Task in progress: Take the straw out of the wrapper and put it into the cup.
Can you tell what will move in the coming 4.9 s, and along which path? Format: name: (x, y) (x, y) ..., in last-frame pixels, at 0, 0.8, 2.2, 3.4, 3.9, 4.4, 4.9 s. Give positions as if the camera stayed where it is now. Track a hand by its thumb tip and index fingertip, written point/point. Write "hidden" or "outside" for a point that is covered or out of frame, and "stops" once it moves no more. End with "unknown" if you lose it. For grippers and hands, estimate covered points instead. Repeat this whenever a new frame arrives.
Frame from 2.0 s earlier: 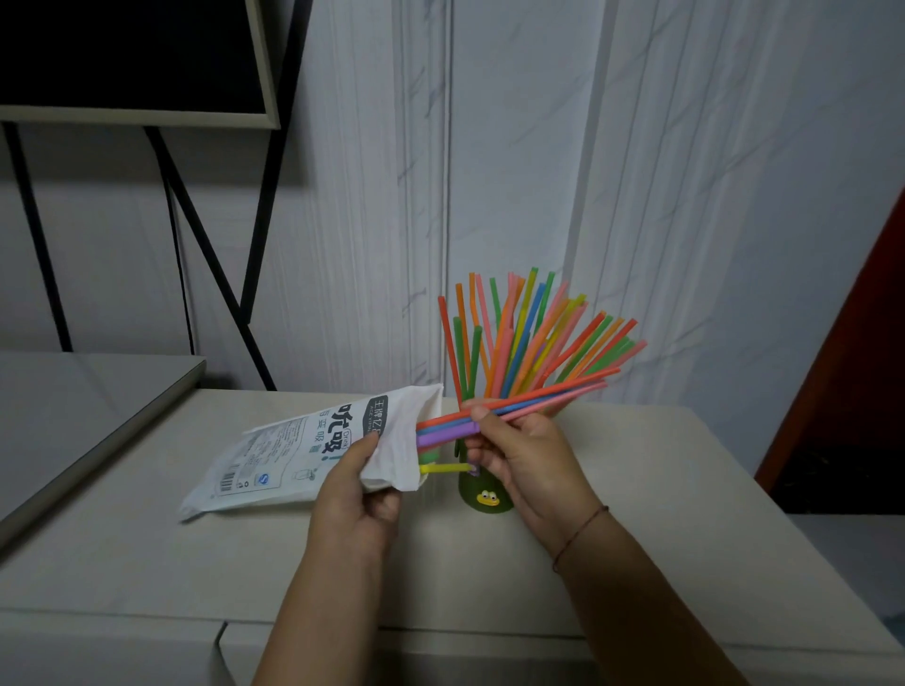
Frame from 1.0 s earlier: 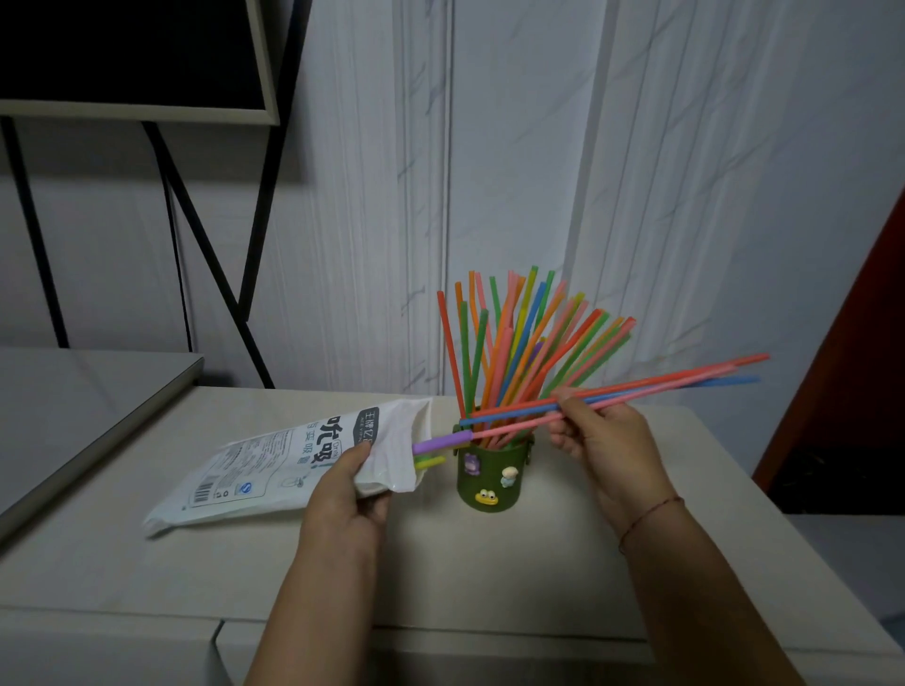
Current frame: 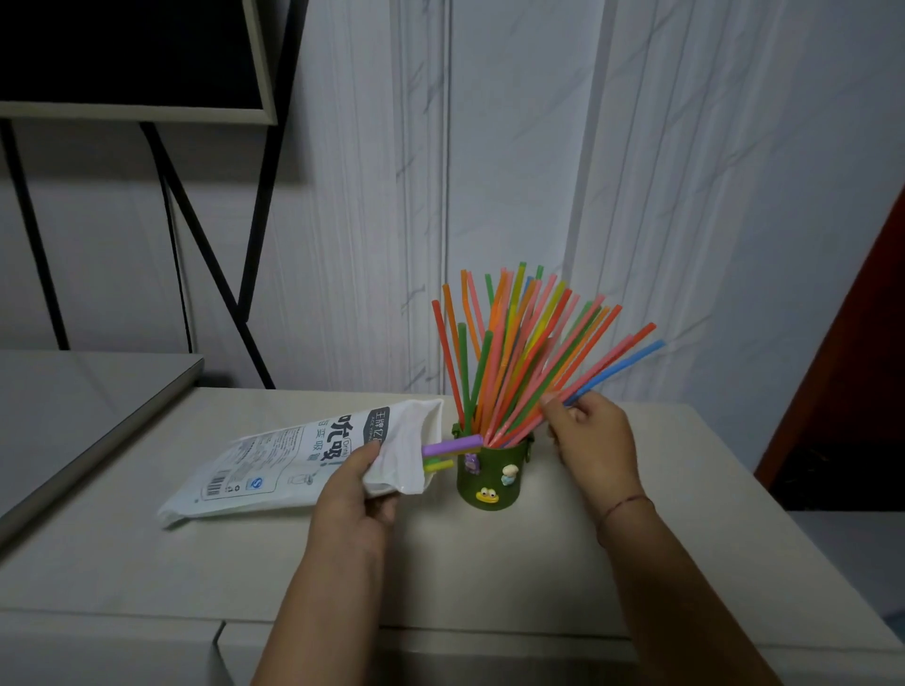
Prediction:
white plastic straw wrapper: (304, 461) (270, 437) (268, 493) (266, 493) (269, 499) (249, 511) (232, 518)
bunch of purple and yellow straws: (445, 453) (455, 475) (470, 496) (513, 465) (526, 459) (552, 451) (570, 452)
left hand: (390, 441)/(381, 442) (382, 435)/(360, 426) (383, 476)/(357, 467) (379, 480)/(349, 462) (383, 481)/(353, 466) (367, 488)/(336, 479) (356, 488)/(322, 485)
right hand: (545, 390)/(547, 415) (477, 428)/(459, 455) (459, 493)/(453, 468) (509, 450)/(496, 448) (510, 444)/(500, 445) (525, 437)/(520, 447) (543, 436)/(538, 445)

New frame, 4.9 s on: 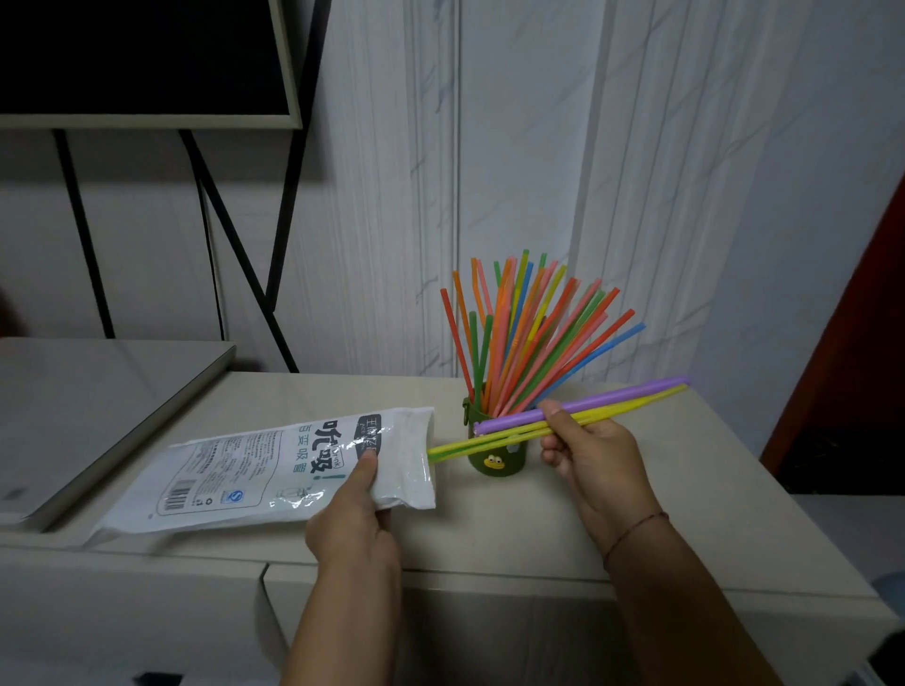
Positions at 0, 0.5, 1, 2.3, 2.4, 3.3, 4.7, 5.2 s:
white plastic straw wrapper: (276, 471) (292, 459) (296, 458) (284, 469) (286, 469) (306, 461) (304, 335) (260, 432)
bunch of purple and yellow straws: (568, 416) (547, 415) (543, 418) (646, 391) (631, 381) (553, 370) (562, 372) (562, 372)
bunch of green and orange straws: hidden hidden hidden (457, 454) (456, 454) (467, 446) (474, 502) (453, 472)
left hand: (380, 449)/(350, 447) (395, 446)/(368, 442) (399, 446)/(375, 439) (388, 450)/(359, 446) (388, 449)/(362, 444) (400, 442)/(375, 437) (433, 412)/(398, 407) (353, 421)/(344, 426)
right hand: (545, 403)/(540, 410) (525, 404)/(519, 408) (519, 408)/(512, 414) (591, 381)/(585, 385) (580, 375)/(573, 382) (543, 376)/(543, 398) (453, 451)/(432, 457) (448, 460)/(443, 461)

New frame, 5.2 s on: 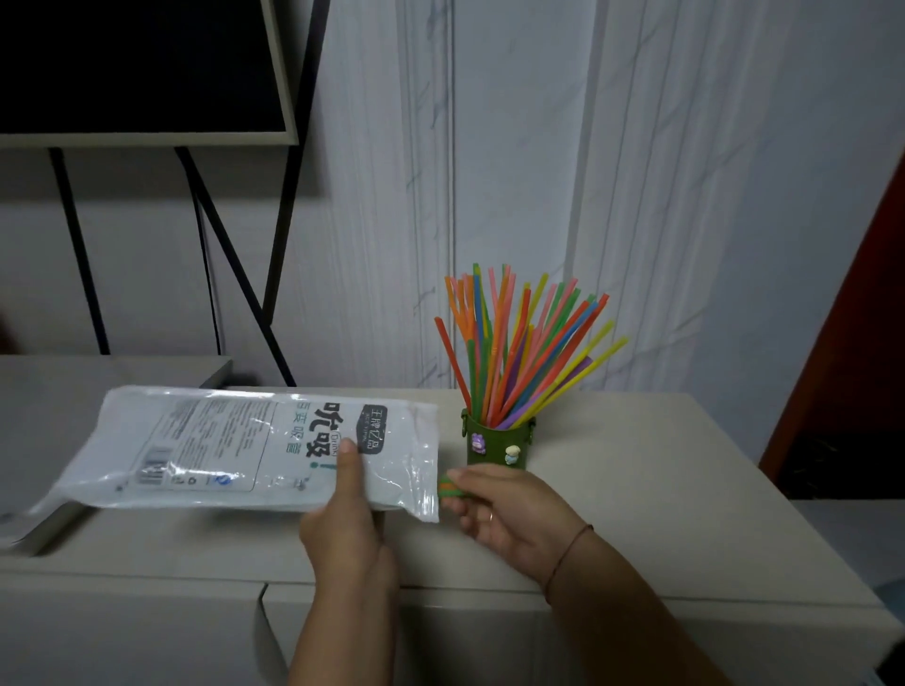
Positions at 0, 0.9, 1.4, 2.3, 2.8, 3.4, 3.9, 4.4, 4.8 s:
white plastic straw wrapper: (257, 450) (300, 459) (288, 477) (321, 476) (300, 486) (353, 461) (371, 439) (296, 398) (282, 336)
bunch of green and orange straws: (452, 487) (483, 445) (498, 446) (552, 426) (645, 397) (564, 369) (571, 377) (567, 369) (567, 369)
left hand: (351, 437)/(343, 443) (362, 448)/(350, 443) (350, 453)/(333, 453) (380, 461)/(365, 459) (343, 462)/(335, 464) (367, 460)/(360, 443) (365, 446)/(382, 423) (324, 421)/(314, 403) (357, 408)/(336, 389)
right hand: (447, 474)/(442, 476) (525, 431)/(520, 430) (503, 436)/(497, 438) (476, 434)/(470, 432) (582, 387)/(577, 390) (513, 411)/(523, 433) (521, 397)/(525, 417) (496, 437)/(481, 455) (429, 458)/(391, 459)

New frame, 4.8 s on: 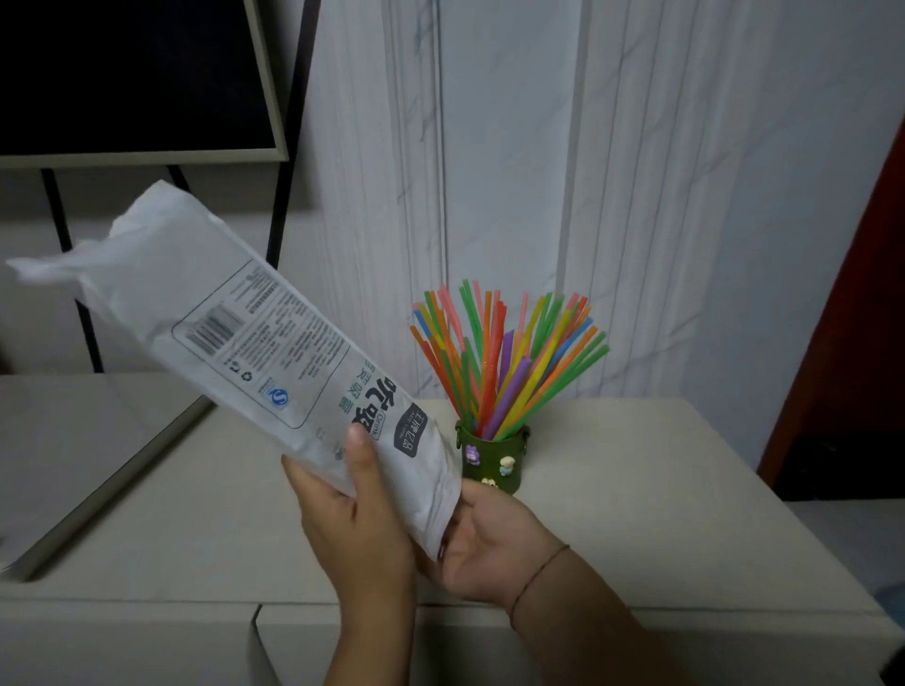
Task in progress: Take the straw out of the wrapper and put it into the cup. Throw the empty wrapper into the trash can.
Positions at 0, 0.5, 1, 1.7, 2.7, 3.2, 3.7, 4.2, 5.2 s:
white plastic straw wrapper: (269, 356) (312, 345) (299, 353) (274, 431) (291, 463) (283, 472) (310, 466) (368, 452) (392, 519)
single green straw: hidden hidden hidden (471, 492) (520, 433) (611, 408) (559, 401) (547, 395) (547, 395)
left hand: (346, 426)/(324, 408) (373, 429)/(369, 407) (411, 445)/(393, 432) (318, 451)/(346, 448) (356, 465)/(344, 460) (345, 470)/(329, 470) (361, 468)/(349, 463) (392, 483)/(392, 464) (319, 500)/(339, 495)
right hand: (422, 473)/(384, 475) (446, 467)/(414, 472) (448, 473)/(425, 481) (457, 477)/(457, 472) (508, 426)/(505, 425) (613, 393)/(607, 399) (532, 405)/(528, 426) (507, 435)/(514, 465) (423, 467)/(406, 463)

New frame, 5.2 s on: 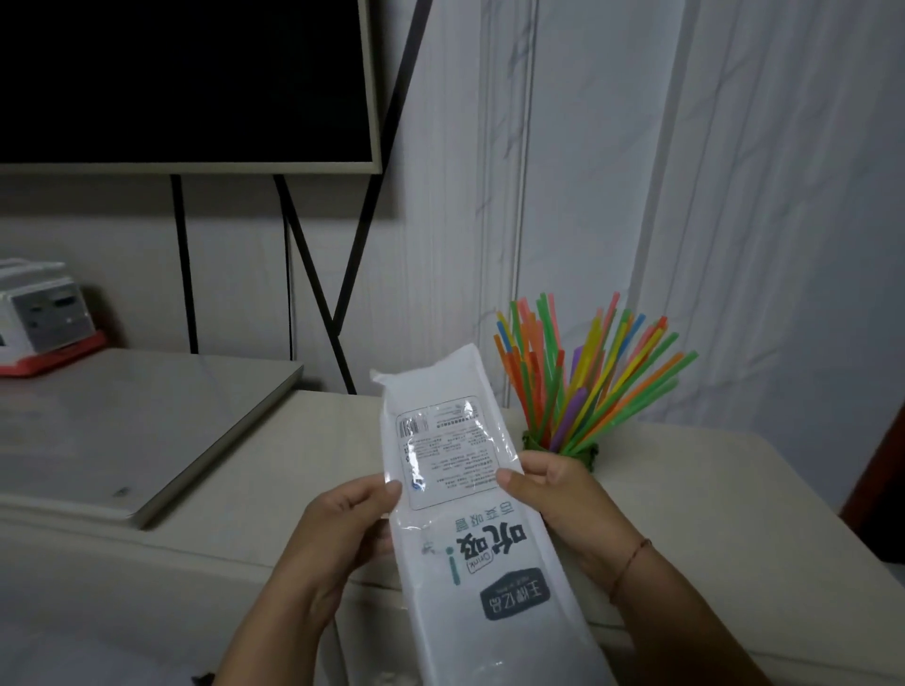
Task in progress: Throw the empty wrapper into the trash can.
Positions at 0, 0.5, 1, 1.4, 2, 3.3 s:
white plastic straw wrapper: (467, 516) (491, 549) (449, 522) (496, 512) outside outside
left hand: (400, 490)/(417, 488) (404, 468)/(430, 466) (429, 492)/(433, 485) (485, 537)/(481, 509) (883, 583)/(870, 548) outside
right hand: (499, 471)/(483, 466) (514, 466)/(503, 461) (486, 481)/(474, 469) (517, 475)/(503, 461) outside outside

